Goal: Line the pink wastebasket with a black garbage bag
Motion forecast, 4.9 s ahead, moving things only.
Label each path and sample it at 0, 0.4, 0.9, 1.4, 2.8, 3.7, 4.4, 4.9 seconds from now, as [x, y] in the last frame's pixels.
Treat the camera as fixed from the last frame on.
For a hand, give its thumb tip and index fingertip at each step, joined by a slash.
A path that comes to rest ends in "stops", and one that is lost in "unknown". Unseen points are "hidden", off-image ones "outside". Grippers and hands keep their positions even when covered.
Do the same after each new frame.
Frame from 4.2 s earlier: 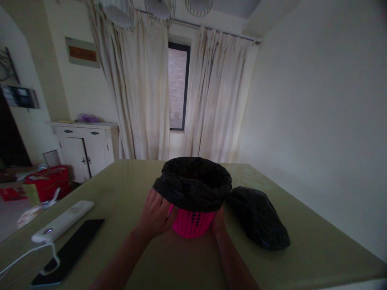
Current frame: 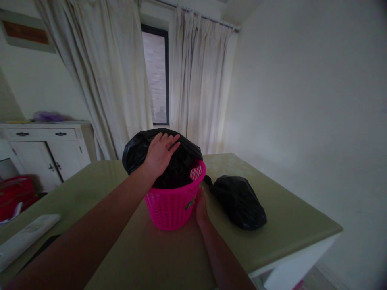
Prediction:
pink plastic wastebasket: hidden hidden [169, 193] [165, 195] [155, 210] stops
loose black garbage bag: [166, 160] [165, 156] [114, 137] hidden [104, 192] [58, 199] stops
black garbage bag with knotted handles: [238, 201] [238, 201] [238, 201] [238, 201] hidden [168, 172] stops
left hand: [175, 138]/[172, 137] [151, 128]/[147, 125] [64, 110]/[55, 104] unknown

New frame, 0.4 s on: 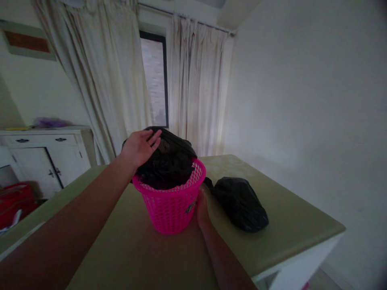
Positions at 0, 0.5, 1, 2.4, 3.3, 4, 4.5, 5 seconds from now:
pink plastic wastebasket: hidden [170, 196] [165, 198] [156, 213] stops
loose black garbage bag: [164, 160] [114, 141] hidden [104, 196] [60, 204] stops
black garbage bag with knotted handles: [239, 203] [239, 203] [239, 203] hidden [168, 175] [171, 175] [170, 173] [166, 173]
left hand: [150, 132]/[147, 129] [65, 116]/[56, 110] unknown

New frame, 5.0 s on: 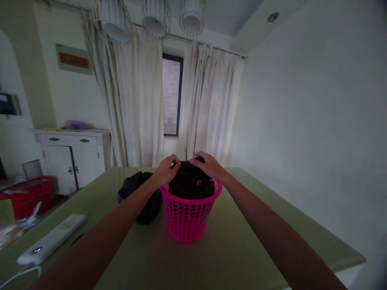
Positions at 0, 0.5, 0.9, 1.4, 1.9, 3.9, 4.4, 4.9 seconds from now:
black garbage bag with knotted handles: [190, 180] [190, 176] [186, 173] [181, 192] [183, 201] [191, 206] [189, 206] [188, 206]
left hand: [179, 163]/[178, 165] [175, 166]/[178, 164] [157, 150]/[163, 157] [143, 190]/[144, 185] [144, 191]/[143, 186] [167, 206]/[164, 199] [168, 212]/[169, 209] [166, 211]/[170, 210]
right hand: [192, 162]/[191, 159] [196, 161]/[197, 156] [216, 159]/[215, 151] [218, 193]/[219, 188] [233, 182]/[231, 185] [211, 202]/[209, 202] [211, 203]/[209, 197] [211, 204]/[208, 201]

